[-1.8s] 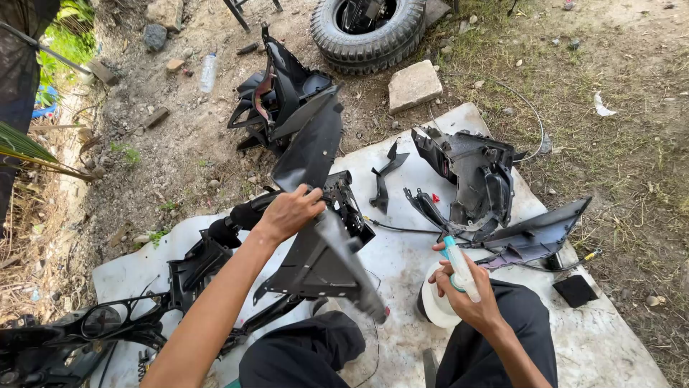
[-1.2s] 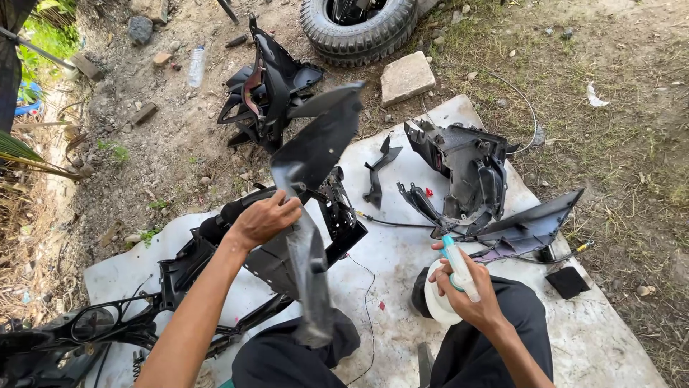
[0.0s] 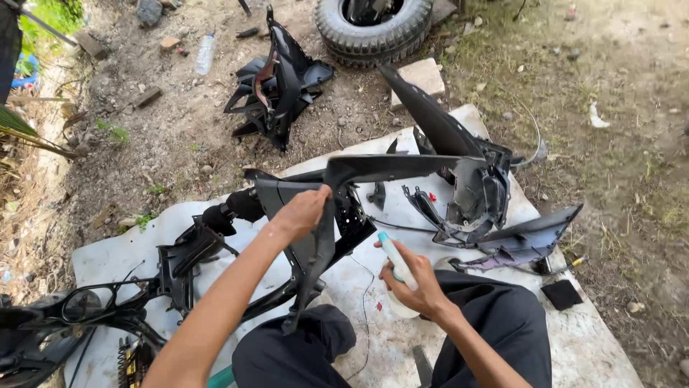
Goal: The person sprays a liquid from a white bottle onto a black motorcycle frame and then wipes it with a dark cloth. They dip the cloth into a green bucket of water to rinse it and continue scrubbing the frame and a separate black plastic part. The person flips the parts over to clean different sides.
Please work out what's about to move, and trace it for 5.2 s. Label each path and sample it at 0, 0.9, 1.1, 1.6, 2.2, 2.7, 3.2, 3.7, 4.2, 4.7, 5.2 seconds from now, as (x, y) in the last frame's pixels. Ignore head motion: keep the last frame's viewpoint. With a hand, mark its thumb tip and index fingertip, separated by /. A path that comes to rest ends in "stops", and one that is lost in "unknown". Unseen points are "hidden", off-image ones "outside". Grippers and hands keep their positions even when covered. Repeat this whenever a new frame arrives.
large black plastic fairing panel: (328, 199) (328, 186) (312, 157) (298, 148) (290, 146) (285, 127) (294, 130) (305, 147) (307, 160) (272, 173) (237, 163)
white spray bottle with teal nozzle: (401, 282) (394, 296) (385, 294) (391, 314) (406, 272) (394, 337) (398, 286) (430, 259) (434, 255) (410, 301) (405, 318)
left hand: (318, 206)/(325, 196) (303, 217)/(299, 224) (281, 190)/(283, 198) (266, 179)/(267, 189) (259, 177)/(262, 194) (252, 158)/(255, 172) (259, 162)/(262, 175) (275, 178)/(277, 193) (277, 194)/(279, 211) (233, 205)/(241, 213) (185, 189)/(208, 191)
right hand: (385, 271)/(375, 242) (371, 270)/(362, 245) (357, 268)/(347, 244) (358, 279)/(355, 266) (392, 223)/(390, 212) (352, 312)/(346, 295) (372, 251)/(369, 237) (428, 213)/(429, 201) (423, 215)/(421, 201) (378, 261)/(370, 245) (362, 285)/(351, 266)

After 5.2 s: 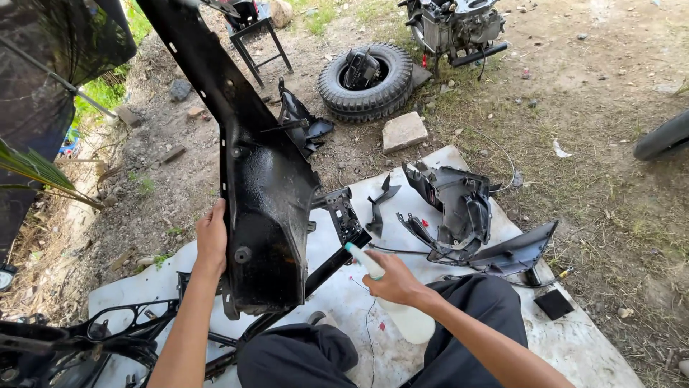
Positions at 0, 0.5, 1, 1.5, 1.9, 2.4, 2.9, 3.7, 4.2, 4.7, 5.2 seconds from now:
large black plastic fairing panel: (262, 183) (265, 186) (253, 192) (263, 194) (261, 193) (286, 189) (299, 192) (309, 240) (337, 252) (364, 250) (377, 249)
white spray bottle with teal nozzle: (402, 305) (396, 286) (419, 276) (397, 284) (384, 270) (412, 280) (429, 276) (420, 286) (429, 281) (523, 275) (502, 285)
left hand: (220, 201)/(236, 206) (228, 206)/(239, 213) (283, 225)/(273, 223) (274, 241)/(278, 237) (281, 243)/(279, 243) (309, 229)/(301, 225) (303, 217)/(293, 217) (322, 257)/(315, 261) (352, 226)/(346, 234) (371, 216)/(367, 224) (389, 206)/(392, 222)
right hand: (364, 277)/(354, 263) (365, 258)/(360, 245) (403, 245)/(392, 223) (367, 253)/(360, 245) (359, 238)/(350, 227) (393, 249)/(383, 232) (414, 258)/(403, 237) (404, 261)/(392, 244) (416, 260)/(402, 242) (518, 253)/(519, 271) (500, 262)/(494, 256)

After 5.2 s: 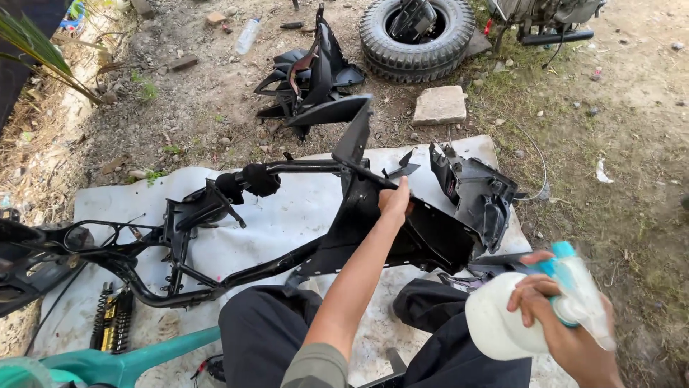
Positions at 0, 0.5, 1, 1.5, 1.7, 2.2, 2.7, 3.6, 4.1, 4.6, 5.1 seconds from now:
white spray bottle with teal nozzle: (522, 313) (449, 269) (399, 247) (284, 270) (242, 285) (223, 302) (227, 300) (208, 294) (227, 307) stops
dark grey cloth: hidden hidden outside outside outside outside outside outside outside (93, 383) (216, 327)
left hand: (406, 178)/(405, 195) (394, 191)/(379, 192) (370, 254)/(361, 207) (271, 330)/(240, 269) (226, 334)/(188, 290) (209, 333)/(183, 296) (198, 323)/(179, 308) (185, 346)/(178, 323) outside outside (168, 332)/(180, 322)
right hand: (527, 287)/(523, 279) (445, 245)/(441, 220) (385, 233)/(377, 205) (216, 293)/(208, 274) (179, 327)/(178, 297) (187, 315)/(189, 300) (205, 300)/(206, 288) (181, 308)/(168, 292) outside/(37, 372) (68, 372)/(82, 360) (207, 313)/(215, 301)

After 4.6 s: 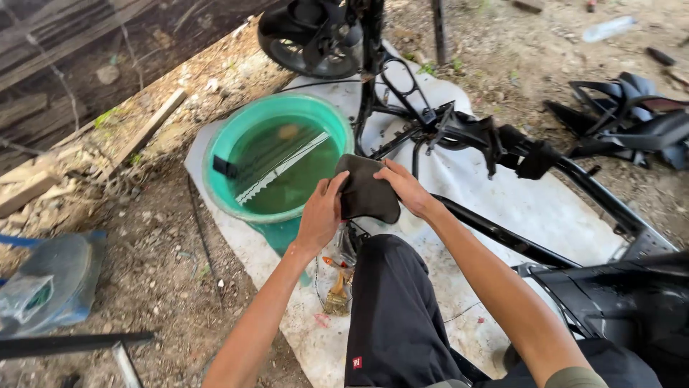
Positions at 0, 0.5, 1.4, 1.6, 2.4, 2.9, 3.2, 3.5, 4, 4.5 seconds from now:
large black plastic fairing panel: (619, 307) (619, 307) (619, 307) (619, 307) (619, 307) (624, 318) (626, 320) (621, 321) stops
dark grey cloth: (368, 190) (480, 247) (591, 355) (573, 351) (615, 333) (575, 294) (580, 286) (616, 265) (571, 286) (617, 268)
left hand: (338, 200)/(345, 174) (469, 220)/(469, 220) (593, 343)/(595, 307) (579, 358)/(594, 325) (559, 310)/(577, 281) (525, 298)/(548, 265) (530, 303)/(548, 268) (529, 305)/(550, 267) (529, 299)/(543, 265) (526, 304)/(543, 265)
right hand: (377, 172)/(375, 170) (518, 242)/(506, 234) (624, 363)/(621, 345) (583, 350)/(587, 338) (622, 336)/(636, 329) (548, 297)/(576, 281) (570, 286)/(583, 268) (601, 267)/(619, 251) (557, 284)/(573, 269) (596, 270)/(613, 254)

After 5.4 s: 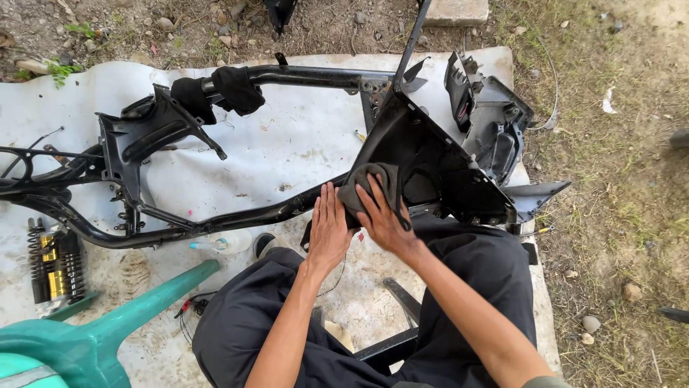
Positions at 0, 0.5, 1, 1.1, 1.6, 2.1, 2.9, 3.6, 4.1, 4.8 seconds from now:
large black plastic fairing panel: (420, 164) (426, 174) (422, 163) (422, 166) (421, 165) (415, 164) (406, 152) (407, 153) (409, 155) (411, 161)
dark grey cloth: (371, 190) (382, 127) (365, 191) (366, 193) (411, 150) (376, 186) (330, 191) (333, 191) (327, 199) (378, 125)
left hand: (355, 226)/(337, 189) (356, 231)/(337, 188) (350, 226)/(335, 188) (354, 228)/(336, 188) (357, 230)/(336, 187) (342, 229)/(318, 189) (311, 225)/(293, 229) (311, 226)/(292, 232) (309, 229)/(293, 230) (314, 226)/(294, 234)
right hand: (359, 210)/(360, 184) (368, 149)/(368, 123) (350, 212)/(351, 187) (352, 211)/(355, 187) (395, 165)/(401, 140) (364, 210)/(365, 182) (332, 213)/(317, 195) (331, 206)/(325, 192) (325, 229)/(314, 214) (369, 149)/(362, 124)

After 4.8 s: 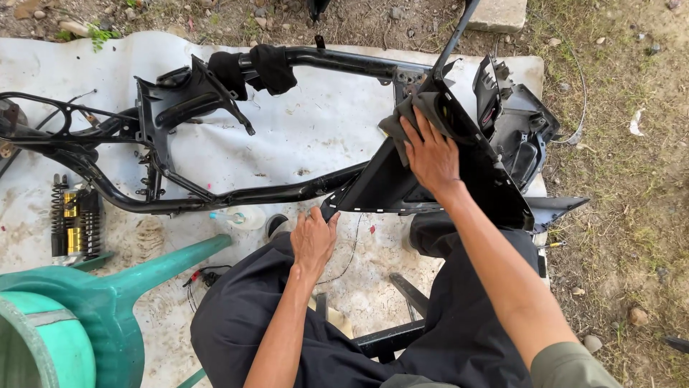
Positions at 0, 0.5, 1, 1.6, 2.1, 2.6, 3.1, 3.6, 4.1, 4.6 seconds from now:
dark grey cloth: (418, 122) (357, 193) (420, 149) (371, 188) (407, 138) (366, 188) (404, 176) (418, 210) (379, 186) (434, 168)
left hand: (339, 214)/(319, 220) (334, 219)/(318, 219) (340, 218)/(317, 223) (340, 214)/(326, 188) (342, 213)/(328, 184) (333, 213)/(326, 185) (342, 212)/(327, 182) (322, 218)/(328, 183) (324, 217)/(329, 182) (341, 216)/(331, 185)
right hand: (405, 145)/(402, 119) (353, 224)/(344, 201) (406, 174)/(405, 149) (360, 216)/(353, 193) (391, 158)/(390, 134) (355, 216)/(348, 192) (392, 194)/(391, 172) (403, 228)/(408, 207) (364, 205)/(368, 178) (407, 177)/(428, 156)

